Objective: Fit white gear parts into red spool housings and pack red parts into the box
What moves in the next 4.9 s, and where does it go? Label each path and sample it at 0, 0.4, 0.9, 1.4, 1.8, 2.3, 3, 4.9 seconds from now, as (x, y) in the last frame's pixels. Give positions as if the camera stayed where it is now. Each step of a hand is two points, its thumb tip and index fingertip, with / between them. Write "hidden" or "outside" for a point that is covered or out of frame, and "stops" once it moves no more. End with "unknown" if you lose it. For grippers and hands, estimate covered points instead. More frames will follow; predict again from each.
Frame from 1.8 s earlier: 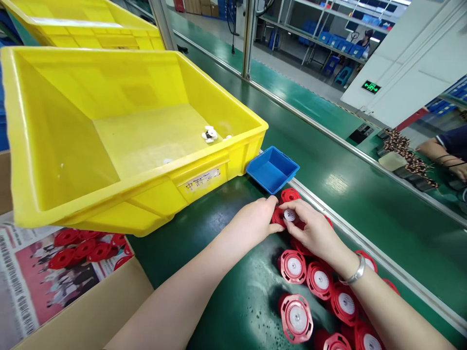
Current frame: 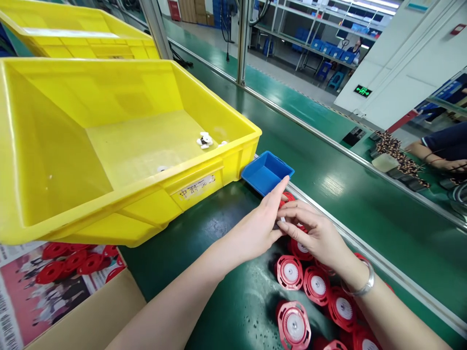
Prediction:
white plastic gear: hidden (302, 208) (292, 198) (290, 197) (284, 204) stops
left hand: (288, 227)/(287, 179) (277, 218)/(288, 185) (269, 212)/(281, 192) (271, 212)/(282, 193) (269, 212)/(282, 193) (268, 215)/(281, 195) (284, 209)/(288, 192) (68, 256)/(65, 256)
right hand: (283, 224)/(274, 218) (298, 212)/(296, 206) (290, 202)/(283, 193) (289, 200)/(285, 195) (296, 208)/(290, 192) (306, 200)/(300, 197) (308, 226)/(299, 201) unknown

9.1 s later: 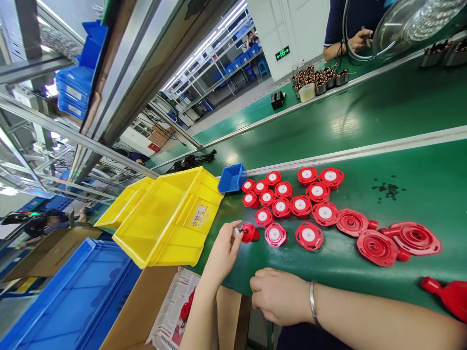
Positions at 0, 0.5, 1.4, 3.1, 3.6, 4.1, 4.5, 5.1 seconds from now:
white plastic gear: (236, 232) (240, 230) (242, 211) stops
red cover with spout: (413, 237) (413, 237) (413, 237) outside outside (397, 269) (374, 265) (376, 255)
left hand: (240, 233)/(242, 225) (243, 230)/(246, 224) (253, 236)/(239, 215) (368, 286)/(401, 267) (460, 299)/outside (418, 266)/(405, 237) (372, 238)/(403, 255) (404, 261)/(402, 256)
right hand: (260, 312)/(259, 309) (260, 312)/(260, 307) (259, 277)/(247, 270) outside outside (443, 294)/(413, 257) (434, 205)/(428, 208) outside/(465, 196)

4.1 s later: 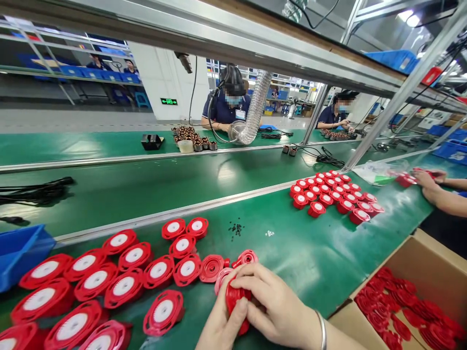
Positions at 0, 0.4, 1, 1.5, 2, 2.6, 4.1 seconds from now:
red cover with spout: (237, 301) (226, 309) (226, 298) (229, 294) (227, 294) (224, 290) (225, 288)
left hand: (240, 292)/(242, 269) (216, 284)/(239, 286) (230, 295)/(236, 288) (234, 301)/(236, 287) (233, 307)/(235, 285) (230, 308)/(230, 284) (228, 301)/(230, 266)
right hand: (247, 308)/(232, 289) (252, 238)/(250, 241) (262, 224)/(263, 228) (264, 239)/(266, 243) (268, 242)/(270, 245) (268, 245)/(273, 247) (242, 227)/(243, 230)

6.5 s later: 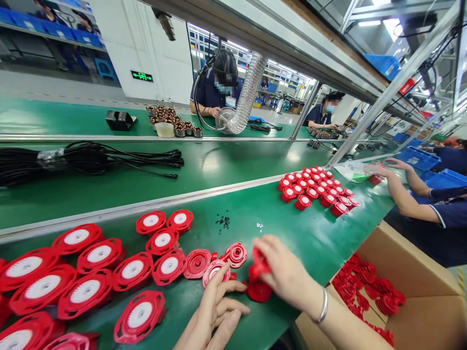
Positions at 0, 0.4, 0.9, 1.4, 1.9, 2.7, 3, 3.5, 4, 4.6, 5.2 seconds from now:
red cover with spout: (260, 262) (311, 221) stops
red cover with spout: (258, 290) (258, 290) (258, 290) (267, 297) (230, 299) (215, 287) (216, 283) (213, 277) (195, 278) (193, 279) (189, 284)
left hand: (232, 301)/(227, 264) (231, 298)/(231, 267) (229, 293)/(233, 272) (264, 308)/(273, 283) (231, 282)/(243, 278) (224, 292)/(222, 259) (217, 295)/(224, 259) (214, 296)/(216, 259) (206, 279)/(199, 257) (213, 278)/(207, 259) (217, 288)/(209, 261)
right hand: (262, 261)/(257, 239) (304, 219)/(315, 210) (261, 232)/(261, 236) (263, 234)/(261, 238) (263, 234)/(263, 238) (227, 289)/(222, 294) (227, 284)/(219, 290) (218, 282)/(212, 289) (220, 235)/(218, 237) (215, 236)/(219, 243) (210, 277)/(203, 280)

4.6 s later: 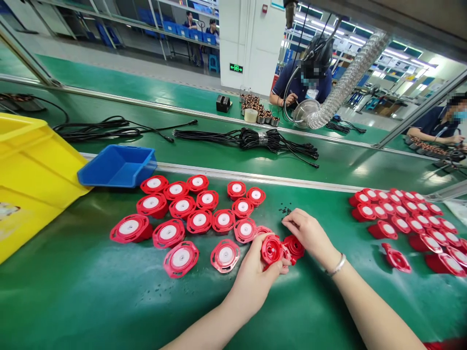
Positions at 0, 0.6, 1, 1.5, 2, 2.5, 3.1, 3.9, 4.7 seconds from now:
red cover with spout: (271, 250) (272, 253) (273, 252) (274, 252) (283, 265) (376, 254) (388, 261) stops
red cover with spout: (285, 256) (285, 256) (285, 256) (285, 256) (285, 256) (285, 256) (286, 255) (287, 276) (289, 272)
red cover with spout: (294, 247) (294, 247) (294, 247) (294, 247) (294, 247) (294, 247) (307, 247) (288, 246) (288, 246)
left hand: (288, 259)/(277, 238) (293, 270)/(283, 242) (288, 269)/(283, 239) (282, 268)/(280, 236) (289, 271)/(287, 247) (293, 277)/(294, 251) (289, 270)/(290, 246) (298, 260)/(295, 269) (306, 276)/(298, 266)
right hand: (285, 222)/(284, 229) (282, 256)/(277, 255) (291, 269)/(275, 253) (290, 271)/(277, 252) (287, 293)/(277, 268) (365, 253)/(368, 240) (307, 253)/(304, 239) (327, 232)/(324, 234) (329, 233)/(325, 237)

